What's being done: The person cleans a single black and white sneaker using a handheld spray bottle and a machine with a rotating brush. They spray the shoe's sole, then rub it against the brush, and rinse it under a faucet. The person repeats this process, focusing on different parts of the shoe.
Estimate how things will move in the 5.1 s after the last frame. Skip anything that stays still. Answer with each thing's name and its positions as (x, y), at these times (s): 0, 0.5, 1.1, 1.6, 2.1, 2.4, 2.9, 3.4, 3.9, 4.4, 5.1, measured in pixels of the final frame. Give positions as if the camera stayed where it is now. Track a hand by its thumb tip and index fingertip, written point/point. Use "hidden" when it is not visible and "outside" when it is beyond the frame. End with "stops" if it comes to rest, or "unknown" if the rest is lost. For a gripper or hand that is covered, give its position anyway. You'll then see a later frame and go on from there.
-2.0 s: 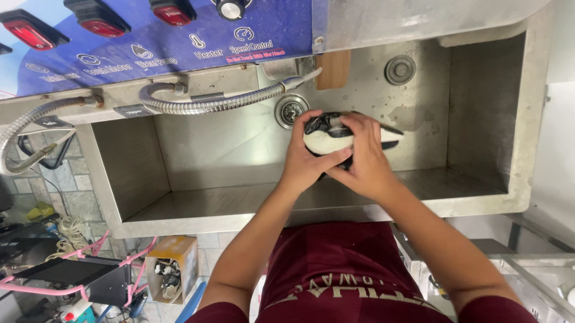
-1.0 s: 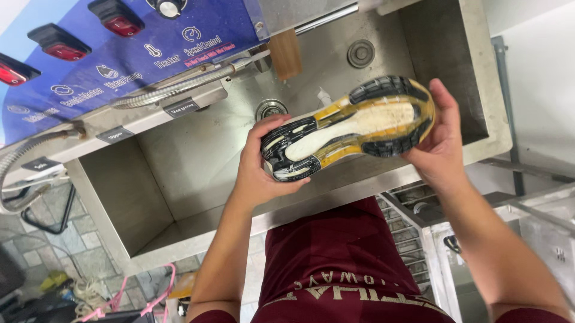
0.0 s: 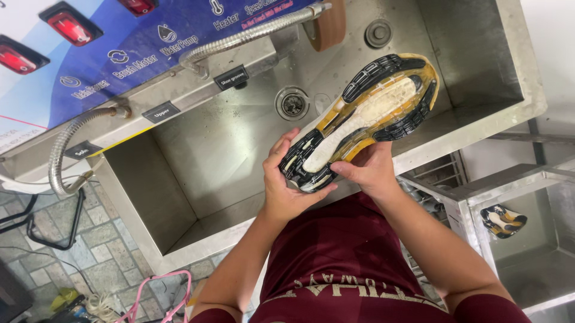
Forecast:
black and white sneaker with yellow sole: (361, 121) (376, 127) (413, 141) (371, 137) (397, 100) (398, 84) (389, 79) (379, 88) (376, 94) (417, 104) (405, 122)
left hand: (337, 186)/(286, 143) (354, 190)/(314, 137) (376, 197)/(370, 133) (328, 140)/(338, 88) (358, 89)/(350, 48) (359, 72)/(354, 41) (311, 50)/(338, 31) (299, 54)/(326, 32) (297, 62)/(332, 40) (375, 71)/(369, 31) (364, 106)/(354, 80)
right hand: (337, 164)/(359, 115) (400, 136)/(401, 112) (436, 154)/(454, 134) (488, 141)/(429, 128) (438, 109)/(435, 75) (441, 80)/(433, 46) (420, 58)/(415, 26) (409, 68)/(405, 31) (411, 89)/(409, 53) (470, 121)/(464, 80) (459, 118)/(471, 89)

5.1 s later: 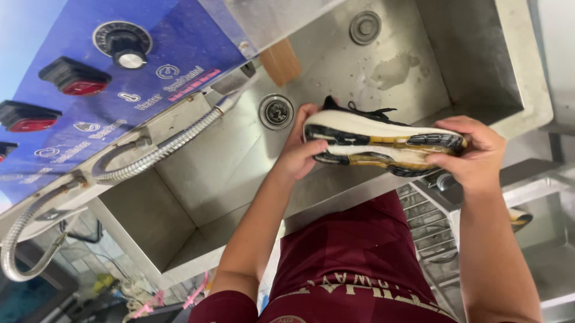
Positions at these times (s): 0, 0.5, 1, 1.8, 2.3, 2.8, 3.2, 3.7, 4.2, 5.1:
black and white sneaker with yellow sole: (385, 140) (449, 198) (494, 248) (497, 247) (512, 244) (529, 222) stops
black and white sneaker with yellow sole: (518, 219) (518, 219) (518, 219) (506, 214) (529, 223) (531, 231) (544, 233) (492, 212) (273, 178) (183, 194)
left hand: (324, 148)/(317, 114) (419, 266)/(423, 267) (518, 317)/(523, 308) (488, 222)/(523, 211) (549, 256)/(521, 224) (543, 258)/(527, 250) (518, 253)/(489, 251) (343, 235)/(347, 226) (197, 195)/(233, 182) (109, 199)/(124, 182)
right hand: (428, 157)/(442, 124) (467, 242)/(438, 213) (489, 286)/(504, 277) (491, 251)/(531, 254) (518, 254)/(522, 257) (539, 268)/(531, 257) (548, 259)/(561, 253) (485, 260)/(497, 246) (281, 191)/(275, 189) (187, 233)/(183, 208)

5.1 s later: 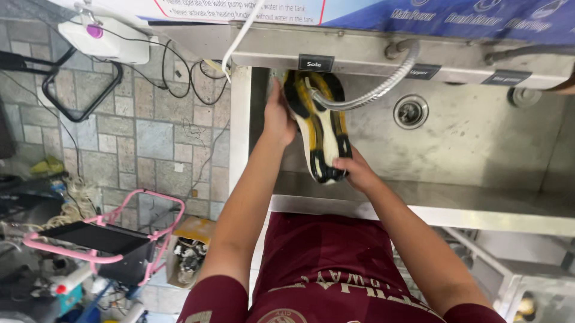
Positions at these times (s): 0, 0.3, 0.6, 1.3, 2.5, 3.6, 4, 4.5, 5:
black and white sneaker with yellow sole: (318, 126) (308, 110) (302, 110) (300, 125) (306, 136) (272, 101) (271, 99) (312, 128) (358, 162)
left hand: (275, 84)/(300, 78) (287, 60)/(305, 64) (284, 56)/(296, 56) (275, 66)/(297, 68) (278, 88)/(297, 89) (265, 58)/(287, 56) (264, 62)/(286, 59) (266, 82)/(292, 79) (320, 173)/(324, 128)
right hand: (336, 163)/(327, 138) (315, 118)/(306, 111) (307, 104)/(299, 100) (304, 145)/(300, 122) (316, 175)/(316, 144) (269, 95)/(293, 71) (267, 94)/(292, 69) (347, 152)/(340, 127) (395, 205)/(385, 171)

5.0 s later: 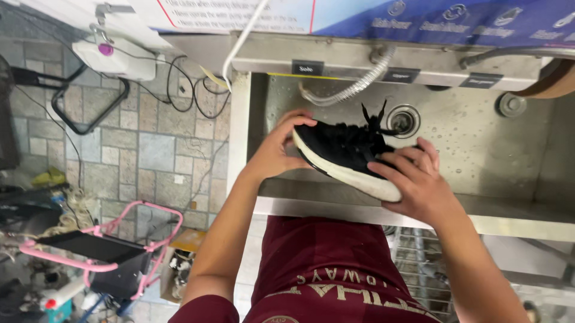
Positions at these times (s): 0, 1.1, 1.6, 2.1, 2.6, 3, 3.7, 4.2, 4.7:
black and white sneaker with yellow sole: (349, 158) (396, 160) (526, 171) (522, 153) (500, 136) (498, 139) (499, 130) (500, 125) (497, 126)
left hand: (312, 169)/(316, 126) (395, 179)/(389, 108) (569, 169)/outside (506, 108)/(509, 100) (473, 87)/(483, 87) (463, 96)/(472, 99) (470, 84)/(481, 88) (473, 76)/(481, 78) (461, 81)/(470, 82)
right hand: (385, 200)/(373, 166) (417, 200)/(410, 180) (497, 208)/(500, 206) (527, 187)/(510, 167) (516, 147)/(501, 144) (524, 145)/(509, 141) (530, 151)/(525, 147) (531, 143)/(529, 136) (533, 149)/(532, 139)

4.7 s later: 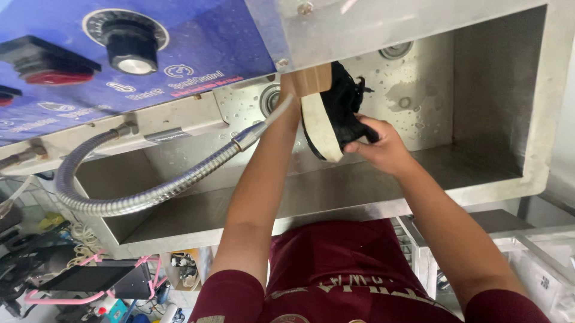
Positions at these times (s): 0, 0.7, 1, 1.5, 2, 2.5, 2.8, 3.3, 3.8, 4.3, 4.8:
black and white sneaker with yellow sole: (332, 109) (330, 97) (336, 103) (332, 100) (332, 106) (335, 111) (340, 115) (325, 124) (317, 126) (334, 115) (321, 129)
left hand: (300, 52)/(315, 47) (311, 40)/(323, 38) (314, 35)/(323, 34) (317, 61)/(321, 59) (331, 138)/(312, 89) (340, 132)/(325, 95) (338, 125)/(330, 96) (328, 132)/(310, 88) (326, 140)/(297, 89) (343, 124)/(323, 80) (329, 132)/(303, 84)
right hand: (343, 148)/(344, 135) (337, 107)/(342, 94) (344, 124)/(349, 115) (339, 98)/(342, 87) (336, 82)/(336, 82) (338, 74)/(332, 75) (342, 69)/(336, 71) (349, 82)/(345, 81) (340, 82)/(332, 82) (364, 86)/(361, 85) (343, 94)/(342, 91)

